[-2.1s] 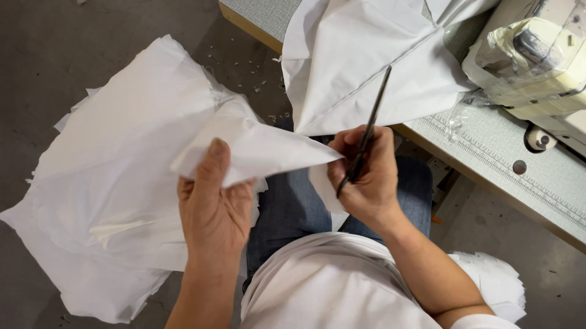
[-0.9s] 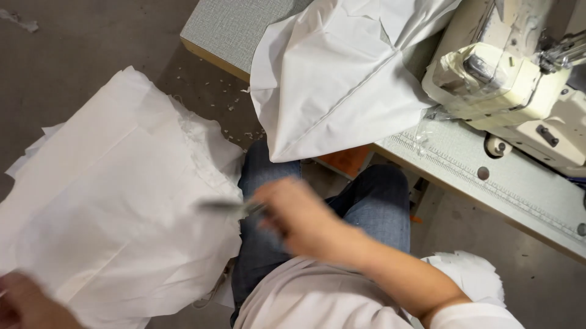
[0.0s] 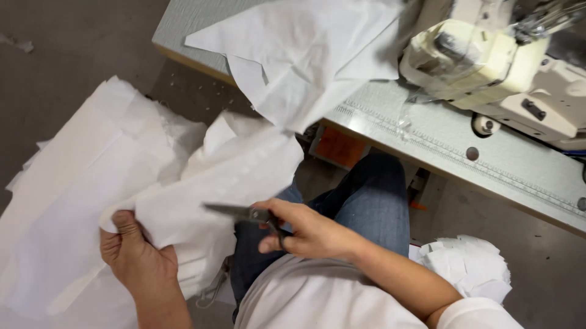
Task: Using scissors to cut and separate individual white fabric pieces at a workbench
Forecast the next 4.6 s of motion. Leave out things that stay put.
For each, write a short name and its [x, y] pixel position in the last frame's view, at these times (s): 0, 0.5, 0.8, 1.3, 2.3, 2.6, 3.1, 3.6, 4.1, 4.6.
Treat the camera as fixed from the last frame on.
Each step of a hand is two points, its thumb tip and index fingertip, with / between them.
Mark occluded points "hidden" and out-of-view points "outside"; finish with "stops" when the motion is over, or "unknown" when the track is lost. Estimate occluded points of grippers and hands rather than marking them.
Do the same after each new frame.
black metal scissors: [254, 216] [306, 191] [269, 194] [268, 191] [265, 185] [256, 207] [289, 153] [151, 226] [217, 209] [337, 100]
white fabric piece: [211, 187] [190, 213] [187, 231] [187, 225] [190, 237] [198, 216] [191, 174] [52, 228] [99, 173] [99, 173]
white fabric piece: [307, 59] [272, 77] [251, 107] [271, 105] [271, 105] [271, 105] [271, 105] [271, 105] [271, 105] [298, 90]
left hand: [122, 209]/[126, 212] [108, 256]/[112, 255] [109, 292]/[107, 280] [116, 284]/[116, 268] [126, 280]/[127, 263] [185, 246]/[177, 231] [128, 179]/[118, 160] outside [24, 295]/outside [276, 116]/[304, 132]
right hand: [265, 245]/[254, 212] [325, 213]/[287, 179] [302, 218]/[259, 193] [297, 218]/[256, 188] [274, 220]/[248, 183] [249, 272]/[245, 206] [278, 180]/[281, 159] [172, 241]/[161, 227] [234, 220]/[225, 205] [334, 124]/[347, 115]

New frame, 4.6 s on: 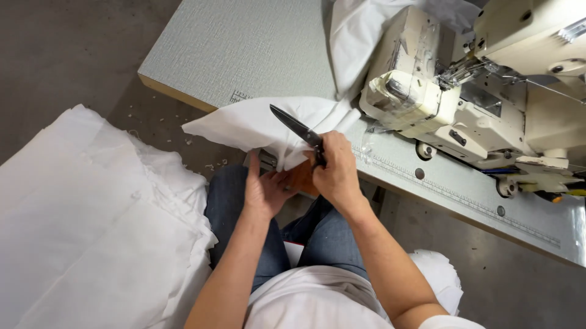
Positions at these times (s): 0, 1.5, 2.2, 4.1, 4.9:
black metal scissors: [307, 135] [260, 232] [235, 244] [140, 302] [83, 290]
white fabric piece: [275, 126] [136, 265] [107, 294] [52, 265] outside
white fabric piece: [362, 37] [274, 133] [259, 146] [284, 157] [284, 157]
white fabric piece: hidden [348, 77] [337, 89] [341, 66] [341, 66]
left hand: [252, 149]/[275, 164] [105, 286]/[88, 269] outside/[63, 322] outside outside
right hand: [305, 156]/[317, 148] [290, 254]/[237, 226] [270, 268]/[215, 243] [192, 272]/[150, 279] [152, 253]/[103, 265]

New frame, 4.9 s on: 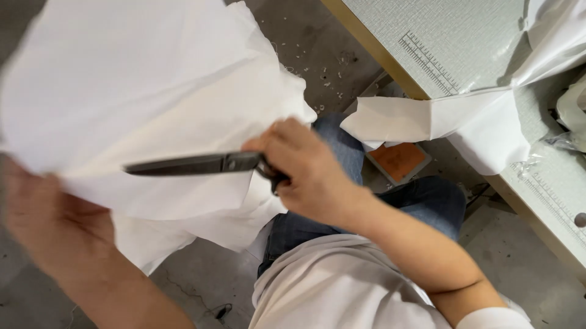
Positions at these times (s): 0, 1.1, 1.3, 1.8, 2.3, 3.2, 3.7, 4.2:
black metal scissors: [227, 163] [555, 142] [513, 118] [422, 174] [386, 184] [355, 189] [357, 177] [354, 181]
white fabric piece: [151, 114] [345, 120] stops
white fabric piece: [458, 123] [482, 117] [449, 101] [375, 144] [332, 154] [249, 170] [249, 163] [249, 167]
white fabric piece: [554, 41] [554, 41] [554, 41] [508, 69] [456, 73] [432, 93] [451, 93] [451, 93]
left hand: [64, 173]/[20, 128] [422, 105]/[432, 112] [389, 79]/[410, 72] [305, 123]/[305, 109] [266, 136]/[271, 118] [176, 182]/[183, 152] [184, 179]/[180, 155] [180, 183]/[180, 160]
right hand: [283, 159]/[249, 149] [515, 137]/[556, 126] [483, 137]/[500, 142] [397, 192]/[406, 195] [375, 210]/[382, 202] [399, 237]/[326, 174] [382, 220]/[330, 161] [377, 223]/[325, 168]

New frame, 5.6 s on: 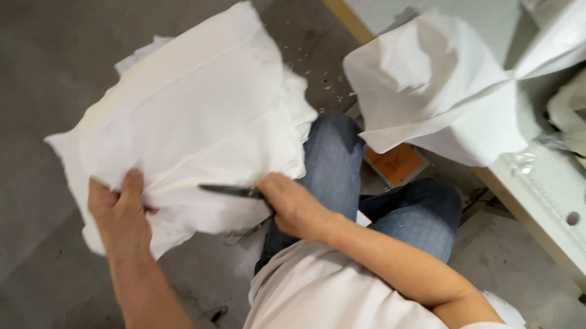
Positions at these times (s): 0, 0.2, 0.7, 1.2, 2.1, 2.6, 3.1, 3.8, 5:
black metal scissors: [247, 192] [258, 205] [515, 116] [335, 198] [375, 171] [383, 174] [375, 173] [270, 159] [408, 173]
white fabric piece: [201, 137] [223, 138] [233, 76] [233, 76] [233, 76] [233, 76] [233, 76] hidden hidden
white fabric piece: [435, 91] [435, 91] [439, 78] [296, 134] [251, 155] [270, 152] [312, 167] [223, 72] [188, 109]
white fabric piece: [554, 37] [554, 37] [554, 37] [476, 93] [465, 102] [472, 101] [472, 101] [472, 101] [442, 104]
left hand: [132, 170]/[120, 166] [126, 175]/[110, 186] [371, 106]/[411, 128] [230, 138]/[214, 115] [204, 174]/[196, 152] [242, 180]/[233, 169] [297, 167]/[288, 147] unknown
right hand: [280, 204]/[253, 187] [290, 220]/[268, 195] [470, 131]/[508, 122] [337, 212]/[336, 194] [396, 202]/[352, 155] [382, 234]/[354, 164] [355, 195]/[368, 175] [308, 190]/[286, 162] [406, 189]/[420, 186]

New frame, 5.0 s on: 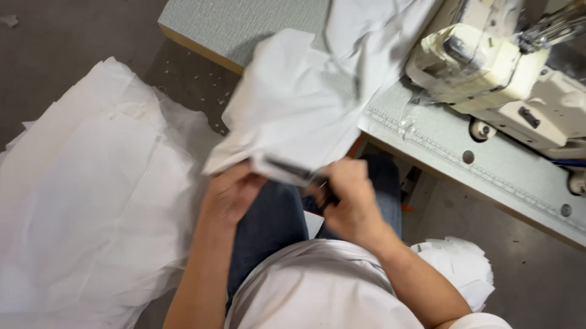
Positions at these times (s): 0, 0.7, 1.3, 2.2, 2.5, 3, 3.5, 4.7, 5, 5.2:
black metal scissors: [304, 175] [307, 212] [244, 216] [216, 237] [223, 241] [293, 142] [292, 95] [352, 162] [395, 144] [390, 137]
white fabric piece: [288, 110] [152, 225] [136, 251] [120, 266] [133, 266] [140, 171] [106, 122] [104, 196] stops
white fabric piece: [375, 32] [299, 89] [289, 105] [273, 109] [319, 117] [319, 117] [319, 117] [319, 117] [319, 117] [326, 116]
white fabric piece: hidden hidden [359, 50] [330, 54] [365, 22] stops
left hand: [257, 158]/[256, 144] [87, 265]/[104, 224] [110, 306]/[107, 303] outside/[49, 286] [137, 286]/[108, 263] [103, 163]/[105, 152] outside [291, 184]/[293, 175] [313, 169]/[314, 178] [300, 148]/[309, 167]
right hand: [309, 190]/[316, 184] [332, 240]/[283, 202] [282, 254]/[231, 211] [253, 284]/[200, 233] [223, 304]/[211, 247] [255, 204]/[267, 167] [237, 122]/[274, 101] [325, 178]/[342, 167] [359, 149]/[381, 144] [362, 133]/[392, 116]

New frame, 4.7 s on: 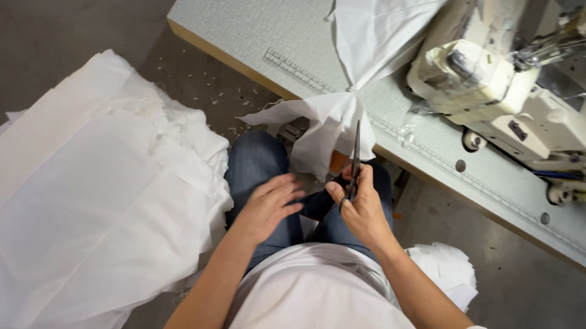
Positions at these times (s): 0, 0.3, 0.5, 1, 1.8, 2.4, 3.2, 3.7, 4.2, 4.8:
black metal scissors: [354, 167] [398, 151] [394, 144] [411, 108] [296, 179] [248, 211] [280, 224] [212, 251] [234, 197] [377, 108]
white fabric piece: [320, 123] [320, 123] [330, 121] [298, 143] [190, 198] [137, 246] [174, 228] [3, 168] [114, 195] [114, 195]
white fabric piece: [380, 37] [380, 37] [380, 37] [382, 37] [326, 70] [298, 105] [304, 85] [304, 85] [304, 85] [304, 71]
white fabric piece: hidden hidden hidden hidden hidden [386, 40] [397, 18] stops
left hand: [293, 187]/[294, 179] [313, 173]/[312, 182] [301, 152]/[308, 171] [220, 122]/[239, 111] [122, 230]/[102, 213] [69, 309]/[45, 293] [155, 228]/[144, 208] outside outside/[11, 287] [330, 130]/[303, 112]
right hand: [328, 182]/[345, 172] [363, 155]/[385, 151] [367, 139]/[396, 124] [359, 139]/[375, 131] [328, 209]/[275, 175] [281, 244]/[230, 201] [267, 252]/[263, 222] [223, 249]/[200, 228] [237, 219]/[236, 199] [352, 128]/[378, 119]

